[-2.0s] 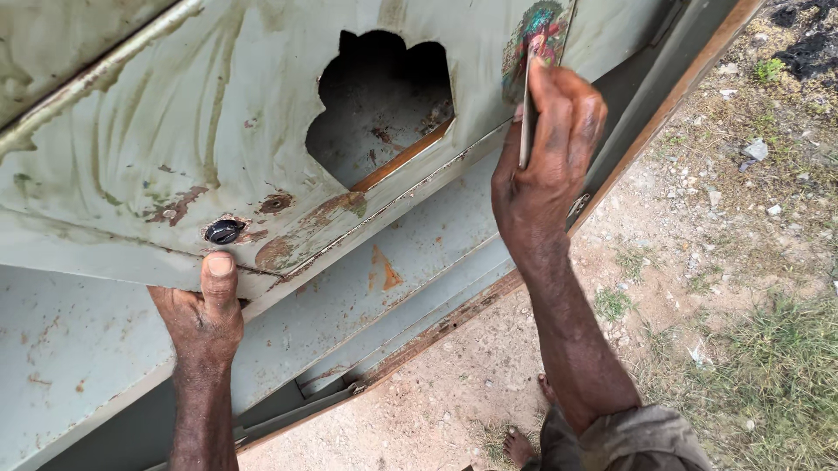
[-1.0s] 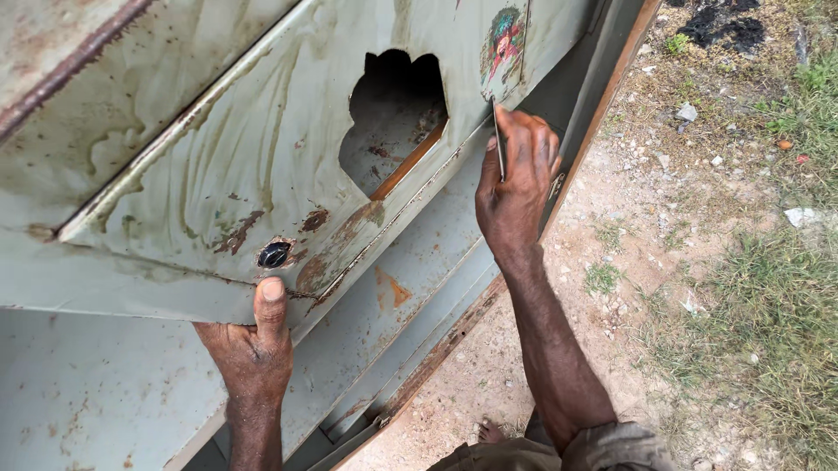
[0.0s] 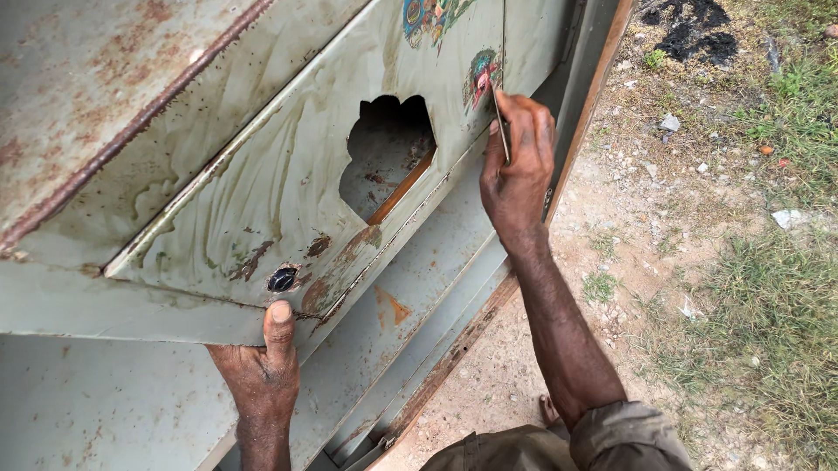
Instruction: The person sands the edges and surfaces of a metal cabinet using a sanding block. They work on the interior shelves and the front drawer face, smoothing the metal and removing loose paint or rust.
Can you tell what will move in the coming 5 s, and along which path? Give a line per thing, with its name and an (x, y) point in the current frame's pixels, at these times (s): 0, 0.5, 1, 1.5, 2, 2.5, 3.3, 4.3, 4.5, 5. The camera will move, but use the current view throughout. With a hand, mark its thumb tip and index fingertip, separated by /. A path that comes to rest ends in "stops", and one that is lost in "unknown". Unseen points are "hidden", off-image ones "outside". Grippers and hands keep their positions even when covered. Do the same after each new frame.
thin flat metal scraper: (500, 122) (503, 100) (485, 135) (484, 164) (478, 162) (472, 162) (482, 114) (477, 81) (463, 147) (466, 105)
right hand: (488, 139)/(487, 107) (488, 138)/(487, 101) (485, 140)/(482, 107) (485, 134)/(482, 104) (483, 132)/(478, 104) (480, 130)/(472, 101) (473, 114)/(468, 85) (469, 110)/(466, 78) (471, 119)/(457, 86) (463, 62)/(453, 27)

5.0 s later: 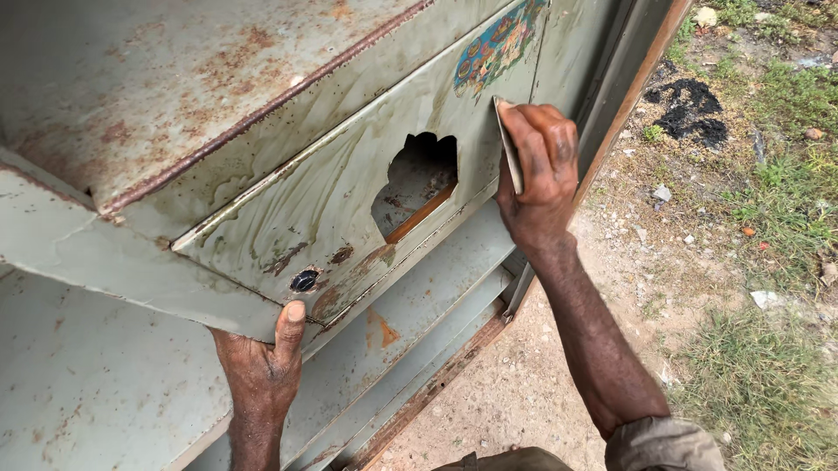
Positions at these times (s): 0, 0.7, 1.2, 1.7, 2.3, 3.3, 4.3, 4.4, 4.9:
thin flat metal scraper: (508, 145) (542, 77) (554, 70) (555, 68) (509, 154) (505, 131) (524, 61) (470, 139) (539, 58)
left hand: (301, 307)/(251, 280) (311, 311)/(241, 279) (311, 307)/(232, 274) (309, 305)/(225, 272) (317, 305)/(228, 271) (309, 304)/(189, 272) (302, 303)/(180, 271) (301, 303)/(180, 269) (305, 302)/(186, 269)
right hand: (508, 109)/(509, 80) (530, 110)/(533, 77) (549, 105)/(549, 68) (546, 97)/(546, 55) (526, 119)/(519, 84) (494, 129)/(495, 96) (496, 83)/(503, 47) (475, 110)/(476, 76) (520, 80)/(522, 43)

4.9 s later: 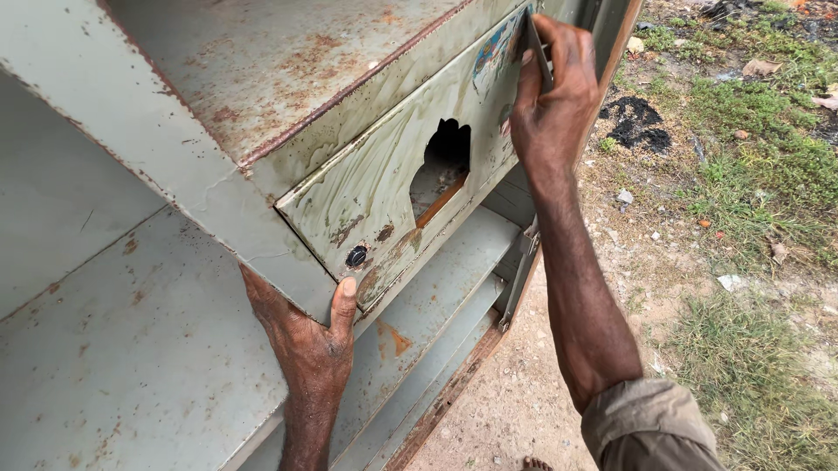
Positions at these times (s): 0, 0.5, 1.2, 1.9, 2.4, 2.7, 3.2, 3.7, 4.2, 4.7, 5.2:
thin flat metal scraper: (540, 50) (552, 32) (521, 106) (523, 117) (529, 103) (540, 75) (526, 90) (521, 95) (515, 85) (507, 83) (528, 66)
left hand: (353, 287)/(244, 262) (354, 289)/(249, 266) (356, 287)/(264, 264) (357, 287)/(273, 263) (353, 288)/(267, 266) (355, 290)/(270, 268) (355, 289)/(269, 269) (357, 289)/(263, 268) (355, 289)/(251, 270) stops
right hand: (525, 70)/(525, 39) (530, 66)/(531, 35) (521, 98)/(520, 67) (535, 107)/(531, 66) (533, 100)/(533, 61) (538, 79)/(538, 38) (520, 87)/(520, 51) (515, 99)/(514, 63) (504, 108)/(503, 77) (501, 112)/(500, 83) (507, 87)/(508, 57)

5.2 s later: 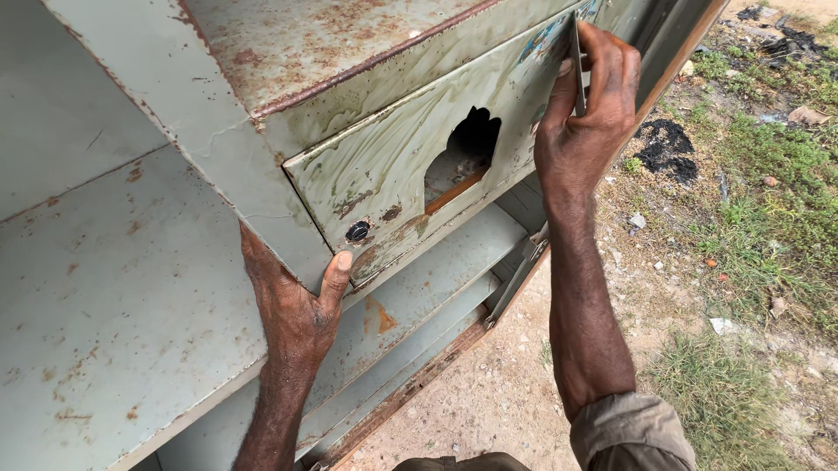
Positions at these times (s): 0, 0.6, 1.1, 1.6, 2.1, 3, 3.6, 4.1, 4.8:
thin flat metal scraper: (577, 65) (539, 117) (531, 122) (534, 110) (542, 119) (565, 68) (537, 107) (553, 99) (583, 65)
right hand: (550, 84)/(559, 51) (543, 96)/(550, 66) (539, 100)/(548, 77) (547, 85)/(556, 61) (552, 100)/(561, 75) (545, 89)/(555, 57) (540, 80)/(547, 46) (540, 94)/(547, 60) (567, 55)/(573, 24)

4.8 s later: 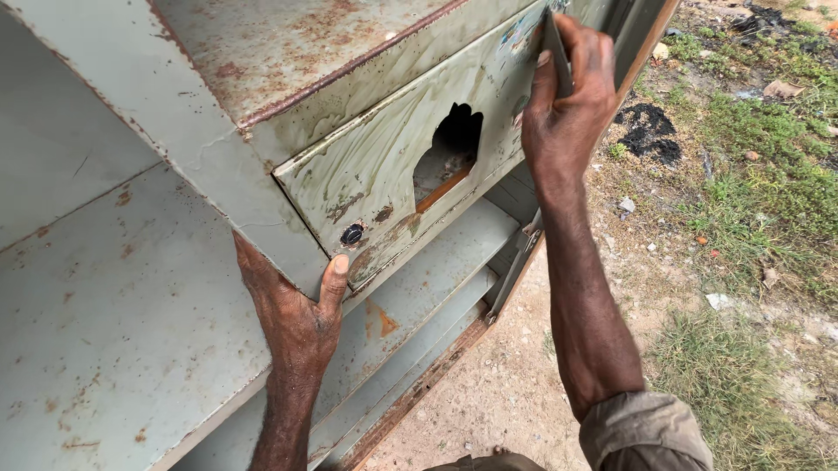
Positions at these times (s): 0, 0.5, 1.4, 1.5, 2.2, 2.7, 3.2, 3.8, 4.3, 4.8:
thin flat metal scraper: (558, 52) (576, 28) (542, 80) (569, 46) (536, 102) (535, 108) (558, 80) (558, 57) (546, 64) (522, 99)
left hand: (346, 265)/(240, 231) (346, 265)/(243, 231) (349, 266)/(245, 234) (350, 267)/(244, 235) (347, 266)/(245, 235) (347, 266)/(249, 233) (349, 265)/(262, 231) stops
right hand: (541, 44)/(545, 12) (550, 47)/(556, 23) (548, 53)/(551, 29) (555, 46)/(557, 20) (541, 78)/(546, 50) (545, 90)/(549, 62) (552, 84)/(557, 56) (544, 86)/(549, 53) (529, 85)/(532, 55) (516, 90)/(518, 64)

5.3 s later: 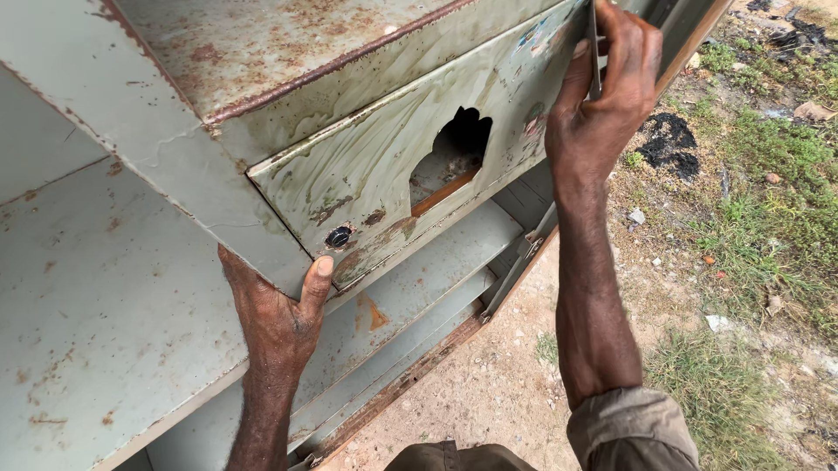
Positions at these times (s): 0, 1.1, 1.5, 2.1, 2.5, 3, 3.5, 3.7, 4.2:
thin flat metal scraper: (594, 52) (557, 190) (536, 170) (535, 166) (542, 158) (541, 162) (539, 162) (530, 184) (521, 180)
left hand: (333, 269)/(240, 228) (334, 268)/(239, 232) (321, 281)/(245, 251) (321, 279)/(275, 255) (313, 282)/(264, 259) stops
right hand: (565, 60)/(573, 29) (553, 185)/(559, 161) (531, 172)/(537, 149) (530, 160)/(537, 140) (529, 161)/(537, 139) (534, 166)/(539, 145) (533, 159)/(539, 136) (530, 166)/(534, 142) (521, 163)/(527, 139)

